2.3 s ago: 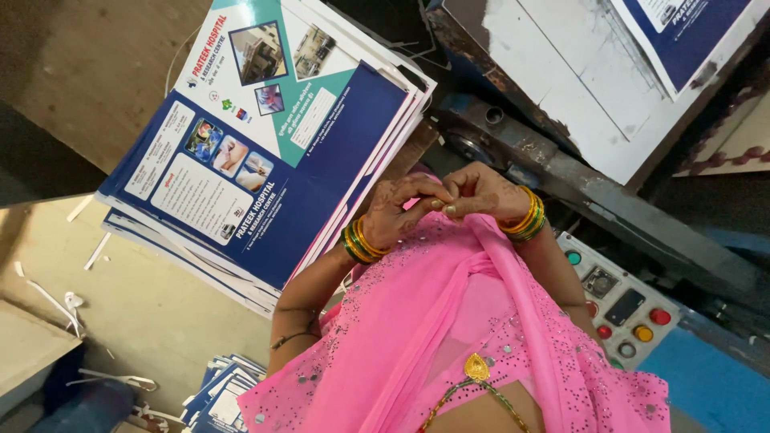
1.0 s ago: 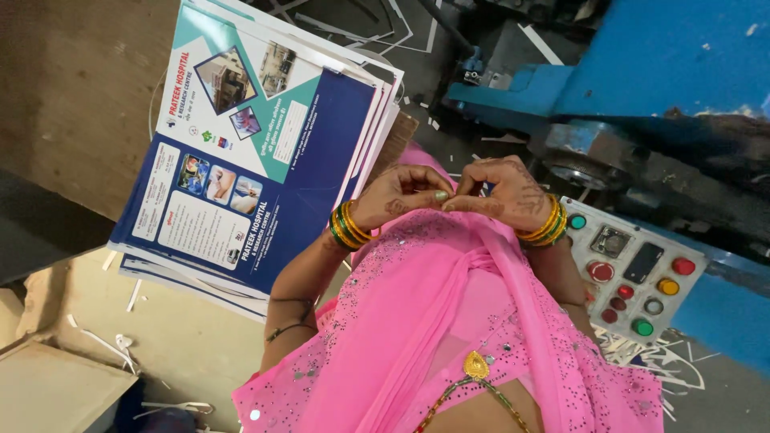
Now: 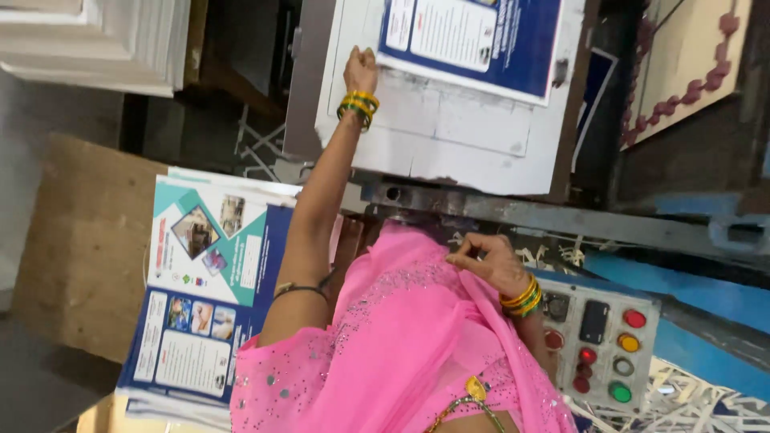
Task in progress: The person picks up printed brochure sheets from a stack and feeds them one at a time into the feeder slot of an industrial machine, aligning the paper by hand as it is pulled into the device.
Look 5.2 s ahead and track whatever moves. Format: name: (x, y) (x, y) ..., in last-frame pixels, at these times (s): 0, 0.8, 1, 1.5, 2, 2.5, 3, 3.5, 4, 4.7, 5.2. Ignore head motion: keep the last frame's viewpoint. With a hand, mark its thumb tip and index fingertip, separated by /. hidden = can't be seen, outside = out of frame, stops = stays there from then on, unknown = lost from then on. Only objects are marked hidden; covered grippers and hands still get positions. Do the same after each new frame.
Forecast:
printed hospital brochure sheet: (472, 30) (327, 131) (250, 205) (212, 304) (184, 312) stops
printed hospital brochure sheet: hidden (441, 68) (441, 68) (441, 68) (441, 68) (441, 68) (441, 68) (441, 68) (441, 68) (441, 68) (445, 43)
left hand: (373, 47)/(360, 44) (190, 150)/(190, 154) (96, 294)/(95, 295) (98, 418)/(102, 417) (236, 321)/(235, 316) (345, 313)/(340, 298) (357, 305)/(353, 296) (365, 298)/(361, 294) (370, 293)/(381, 284) (392, 279)/(398, 277) (373, 41)/(362, 38)
right hand: (449, 259)/(455, 262) (419, 265)/(432, 265) (389, 284)/(402, 281) (327, 317)/(334, 307) (315, 318)/(326, 311) (335, 308)/(347, 301) (353, 304)/(364, 293) (366, 300)/(377, 294) (382, 298)/(393, 296) (408, 275)/(420, 274) (445, 248)/(452, 254)

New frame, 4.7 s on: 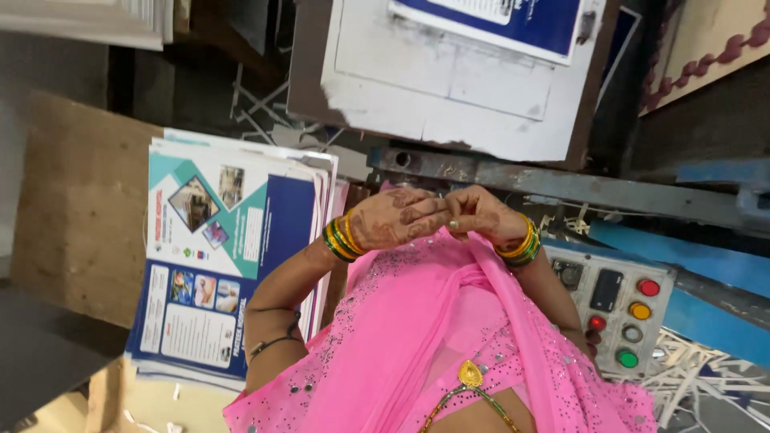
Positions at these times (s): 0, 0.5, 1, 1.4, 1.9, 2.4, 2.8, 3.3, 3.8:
printed hospital brochure sheet: (487, 22) outside (324, 53) (230, 263) (249, 259) (225, 272) stops
left hand: (433, 228)/(439, 226) outside (163, 94)/(162, 99) (110, 361)/(108, 358) (154, 349)/(153, 350) (171, 289)/(152, 290) (351, 249)/(351, 240) (388, 256)/(388, 246) (391, 258)/(387, 250)
right hand: (451, 224)/(463, 223) (490, 196)/(496, 202) (459, 190)/(453, 180) (391, 240)/(389, 234) (351, 268)/(364, 257) (361, 256)/(359, 245) (379, 261)/(392, 251) (392, 253)/(407, 244) (391, 256)/(405, 247)

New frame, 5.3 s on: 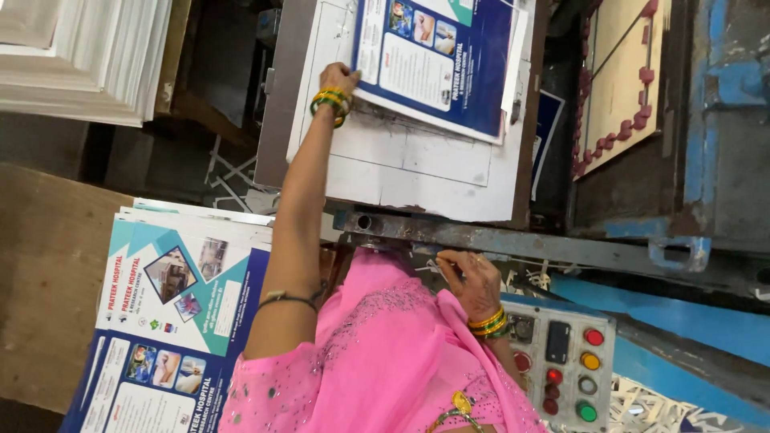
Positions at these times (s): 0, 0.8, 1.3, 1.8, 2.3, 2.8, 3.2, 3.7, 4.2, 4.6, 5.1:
printed hospital brochure sheet: (439, 36) (184, 328) (187, 323) (198, 302) stops
white paper trim with blue corner: hidden (344, 217) (319, 240) (337, 230) (419, 254) (459, 424) hidden hidden hidden hidden hidden
printed hospital brochure sheet: hidden hidden (496, 69) (496, 69) (496, 69) (496, 69) (496, 69) (496, 69) (435, 39) (386, 55) (174, 315)
left hand: (360, 71)/(348, 72) outside (57, 430)/outside (115, 393)/(92, 405) (378, 299)/(379, 279) (394, 321)/(402, 309) (433, 339)/(444, 327) (374, 289)/(381, 280) (354, 78)/(341, 82) (300, 110)/(288, 106) outside
right hand: (440, 260)/(444, 253) (321, 276)/(320, 243) (308, 243)/(301, 210) (333, 226)/(322, 212) (435, 289)/(434, 285) (461, 423)/(457, 415) (445, 381)/(446, 377) (385, 335)/(388, 330) (380, 307)/(382, 302) (385, 296)/(384, 291) (282, 357)/(278, 353)

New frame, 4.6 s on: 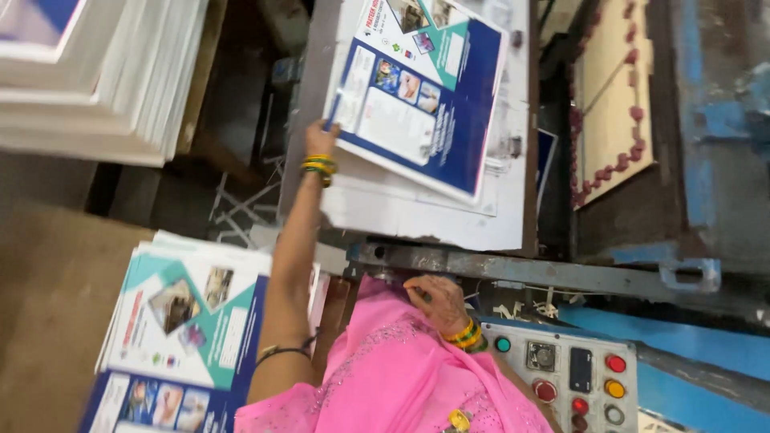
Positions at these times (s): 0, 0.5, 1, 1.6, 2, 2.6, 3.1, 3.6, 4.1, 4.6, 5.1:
printed hospital brochure sheet: (419, 78) (203, 305) (188, 339) (192, 324) stops
left hand: (339, 120)/(328, 117) (33, 412)/(40, 410) outside (164, 346)/(160, 339) (331, 293)/(333, 283) (384, 280)/(392, 272) (397, 280)/(403, 277) (396, 283)/(405, 281) (393, 160)/(403, 150) (438, 293)/(447, 287) (397, 342)/(401, 339)
right hand: (410, 290)/(410, 284) (309, 340)/(306, 335) (316, 273)/(297, 241) (301, 302)/(299, 300) (334, 291)/(342, 284) (384, 274)/(401, 272) (399, 279)/(413, 280) (403, 286)/(417, 282) (412, 306)/(420, 302) (434, 321)/(436, 310) (411, 361)/(419, 349)

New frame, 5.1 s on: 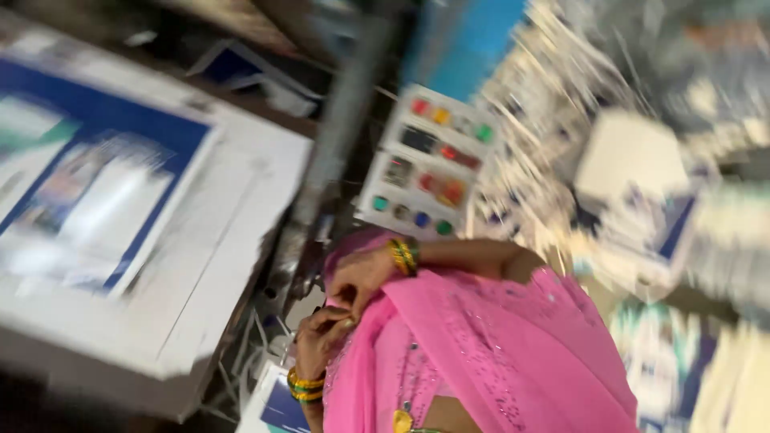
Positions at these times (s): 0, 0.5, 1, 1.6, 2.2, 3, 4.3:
printed hospital brochure sheet: (78, 174) (78, 174) (78, 174) (78, 174) (78, 174) hidden (116, 143)
left hand: (348, 321)/(349, 315) (341, 323)/(345, 312) (337, 363)/(329, 357) (355, 387)/(337, 383) (357, 384)/(347, 376) (284, 420)/(279, 424) (136, 226)/(136, 240)
right hand: (356, 321)/(351, 308) (358, 320)/(357, 309) (348, 353)/(344, 343) (360, 361)/(351, 350) (347, 375)/(345, 364) (334, 381)/(332, 381) (329, 313)/(328, 314)

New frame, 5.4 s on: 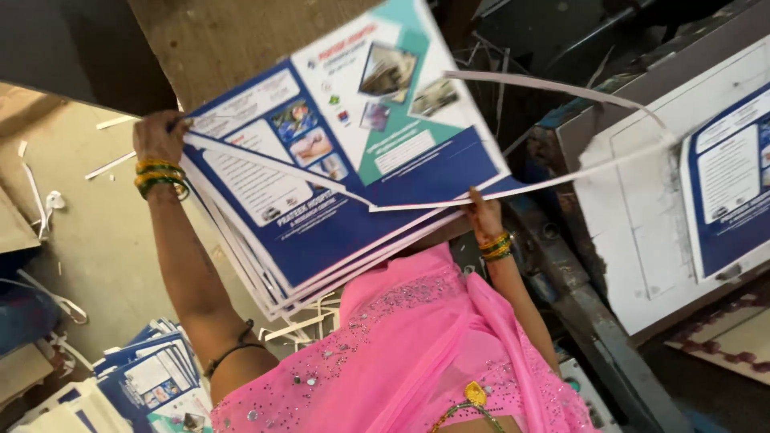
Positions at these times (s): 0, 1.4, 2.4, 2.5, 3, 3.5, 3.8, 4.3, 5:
printed hospital brochure sheet: (349, 150) (337, 131) (337, 131) (337, 131) (337, 131) (337, 131) (337, 131) (337, 131) hidden
white paper trim strip: (529, 186) (177, 191) stops
printed hospital brochure sheet: (731, 186) (731, 186) (731, 186) (731, 186) (731, 186) (742, 193) (683, 122) (433, 110) (323, 162)
left hand: (191, 122)/(181, 116) (207, 113)/(175, 107) (391, 30)/(375, 1) (432, 39)/(425, 12) (730, 122)/(718, 116) (681, 99)/(667, 89) (650, 96)/(642, 83) (266, 77)/(263, 63) (145, 146)/(127, 144)
right hand: (474, 188)/(474, 184) (471, 194)/(491, 147) (473, 188)/(489, 155) (475, 197)/(486, 173) (548, 247)/(554, 245) (568, 251)/(571, 248) (531, 256)/(533, 251) (535, 213)/(517, 204) (485, 213)/(503, 178)

